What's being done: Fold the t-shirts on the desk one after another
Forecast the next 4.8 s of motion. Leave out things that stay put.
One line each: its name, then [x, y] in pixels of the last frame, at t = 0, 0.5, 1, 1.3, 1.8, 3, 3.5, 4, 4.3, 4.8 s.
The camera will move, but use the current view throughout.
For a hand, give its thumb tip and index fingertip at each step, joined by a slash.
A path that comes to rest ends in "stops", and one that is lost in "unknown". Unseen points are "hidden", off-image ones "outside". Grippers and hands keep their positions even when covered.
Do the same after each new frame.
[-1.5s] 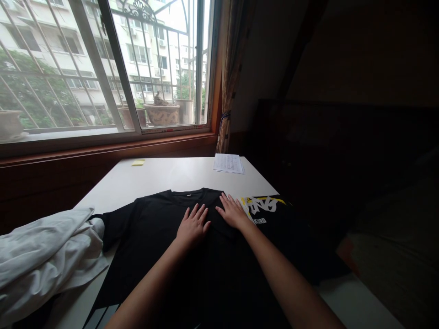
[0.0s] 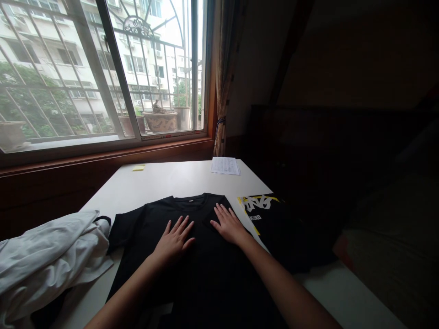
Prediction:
black Nike t-shirt: [200, 276] [201, 277] [201, 273] [201, 275] [199, 280] [192, 281] [192, 282] stops

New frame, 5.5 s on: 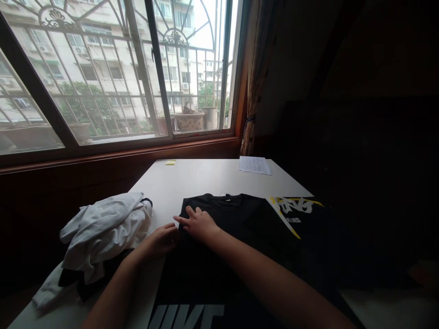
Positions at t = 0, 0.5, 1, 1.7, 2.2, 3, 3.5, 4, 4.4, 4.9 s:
left hand: [176, 242]/[178, 242] [172, 245]/[175, 242] [177, 245]/[175, 245] [182, 244]/[179, 247] [180, 239]/[184, 235] [181, 243]/[187, 225] [183, 230]/[184, 228] [203, 220]/[197, 208] [201, 212]/[195, 201] [200, 208]/[193, 198]
right hand: [185, 227]/[175, 217] [206, 212]/[203, 200] [204, 211]/[203, 207] [197, 208]/[189, 204] [190, 211]/[189, 209] [192, 220]/[189, 211] [251, 216]/[249, 204] [250, 217]/[251, 205] [247, 211]/[248, 200] [240, 215]/[241, 203]

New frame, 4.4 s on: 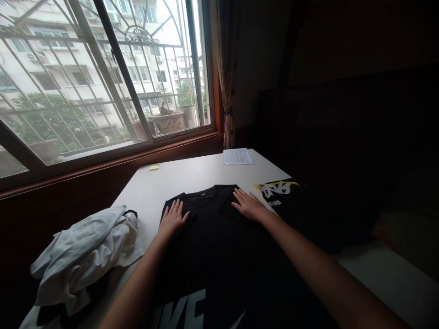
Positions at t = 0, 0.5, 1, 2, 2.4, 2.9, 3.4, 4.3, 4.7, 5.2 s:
black Nike t-shirt: [215, 265] [215, 262] [215, 263] [215, 258] [216, 255] [218, 254] [220, 254] [236, 247] [239, 246] [240, 250]
left hand: [189, 213]/[182, 203] [187, 209]/[180, 200] [183, 220]/[183, 208] [184, 216]/[180, 203] [180, 211]/[176, 201] [177, 222]/[178, 210] [175, 241]/[178, 224] [176, 238]/[181, 227] [170, 237]/[173, 228] [170, 241]/[175, 231]

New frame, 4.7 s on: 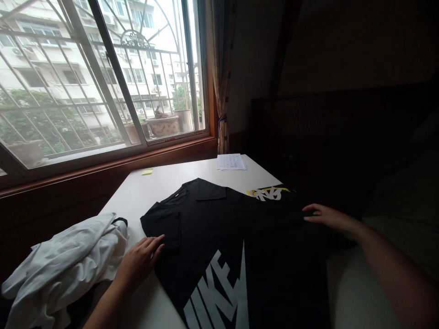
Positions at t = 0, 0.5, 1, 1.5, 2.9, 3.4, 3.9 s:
black Nike t-shirt: [232, 254] [233, 258] [233, 255] [232, 253] [227, 252] [225, 252] [223, 250]
left hand: [162, 246]/[166, 237] [162, 251]/[167, 239] [156, 251]/[158, 251] [164, 260]/[170, 242] [164, 257]/[168, 238] [164, 234]/[166, 225] [165, 225]/[161, 214]
right hand: [305, 216]/[303, 211] [295, 212]/[300, 203] [287, 200]/[290, 189] [284, 207]/[284, 195] [276, 206]/[275, 198] [257, 202]/[254, 199] [238, 197]/[237, 192]

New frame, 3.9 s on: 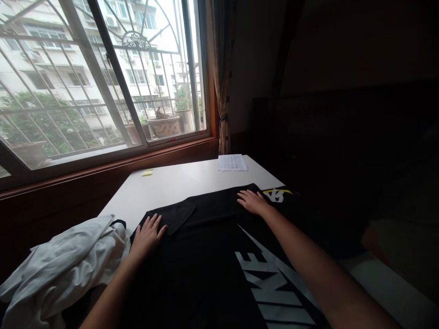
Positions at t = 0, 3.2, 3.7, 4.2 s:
black Nike t-shirt: [223, 254] [223, 251] [227, 257] [222, 245]
right hand: [239, 199]/[237, 194] [352, 262]/[342, 257] [375, 241]/[364, 242] [326, 193]/[323, 190]

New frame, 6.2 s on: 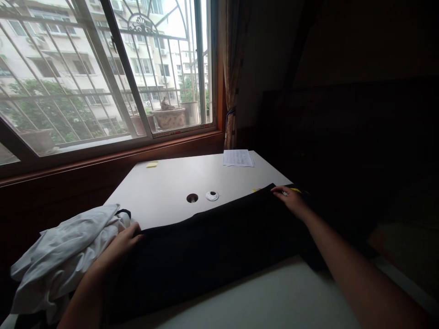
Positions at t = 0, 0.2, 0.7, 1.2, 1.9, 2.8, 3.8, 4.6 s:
right hand: [274, 192]/[272, 191] [271, 193]/[268, 191] [272, 194]/[269, 191] [244, 207]/[239, 198] [256, 208]/[257, 196] [288, 216]/[294, 214] [298, 216]/[302, 219] [289, 198]/[291, 190]

